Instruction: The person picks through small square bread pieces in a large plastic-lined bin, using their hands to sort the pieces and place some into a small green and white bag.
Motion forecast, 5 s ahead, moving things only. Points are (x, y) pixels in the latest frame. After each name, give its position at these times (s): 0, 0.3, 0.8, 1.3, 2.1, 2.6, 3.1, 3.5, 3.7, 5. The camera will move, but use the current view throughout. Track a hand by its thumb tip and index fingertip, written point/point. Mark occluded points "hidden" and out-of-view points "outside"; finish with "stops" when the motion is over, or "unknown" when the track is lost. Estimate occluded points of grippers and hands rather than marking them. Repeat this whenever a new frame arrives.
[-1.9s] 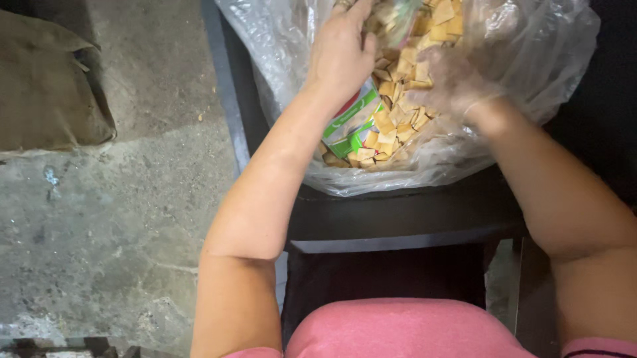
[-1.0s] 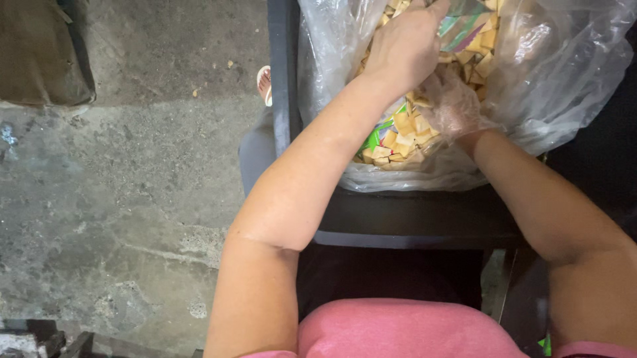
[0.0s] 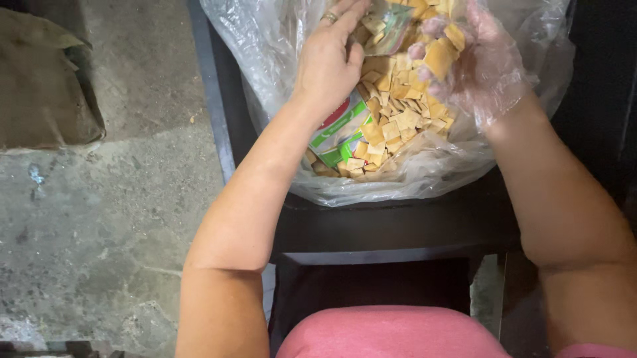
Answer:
green and white pouch: (386, 27) (387, 28) (385, 32) (401, 55) (394, 26) (397, 21) (391, 25) (391, 27) (390, 25) (396, 28)
handful of square bread pieces: (442, 50) (433, 51) (445, 74) (465, 55) hidden hidden hidden hidden hidden hidden
handful of square bread pieces: hidden hidden hidden hidden hidden hidden (441, 83) (462, 31) (469, 21) hidden
left hand: (351, 44)/outside (354, 46)/(368, 5) (355, 49)/(371, 8) (370, 71)/(396, 34) (372, 32)/(372, 14) (372, 31)/(377, 14) (367, 34)/(366, 18) (364, 36)/(368, 15) (362, 38)/(370, 3) (369, 39)/(379, 8)
right hand: outside/(446, 37) outside/(431, 29) (459, 18)/(430, 59) (474, 7)/(455, 42) (403, 120)/(404, 89) (390, 138)/(387, 110) (424, 63)/(420, 54) outside/(450, 17) outside/(453, 1) (423, 56)/(427, 62)

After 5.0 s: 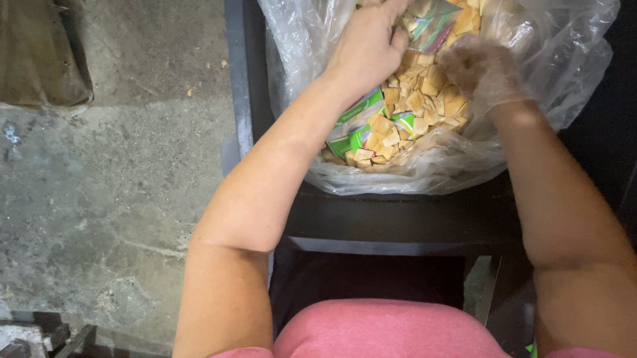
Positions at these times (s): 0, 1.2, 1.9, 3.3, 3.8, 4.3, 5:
green and white pouch: (428, 25) (432, 25) (449, 67) hidden hidden hidden hidden
green and white pouch: (355, 115) (355, 115) (355, 115) (355, 115) (355, 115) (355, 115) (402, 90)
left hand: (399, 33)/(413, 2) (401, 37)/outside (416, 73)/(450, 39) (340, 52)/(341, 31) (354, 53)/(352, 41) (359, 64)/(363, 57) (363, 71)/(359, 66)
right hand: (444, 58)/(447, 65) (456, 44)/(456, 47) (474, 41)/(469, 34) unknown

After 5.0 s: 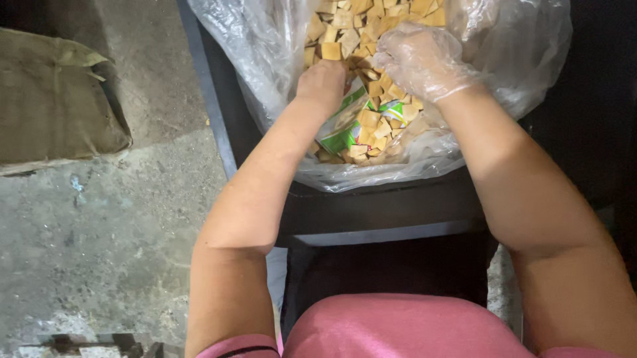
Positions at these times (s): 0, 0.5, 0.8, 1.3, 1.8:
green and white pouch: (344, 103) (368, 98) (368, 77) (396, 38) (354, 53)
left hand: (340, 84)/(336, 79) (372, 85)/(352, 68) (372, 64)/(359, 49) (393, 66)/(393, 39) (365, 26)/(366, 20)
right hand: (379, 61)/(384, 49) (378, 69)/(386, 71) (374, 62)/(368, 52) (417, 31)/(408, 22) (378, 63)/(373, 59)

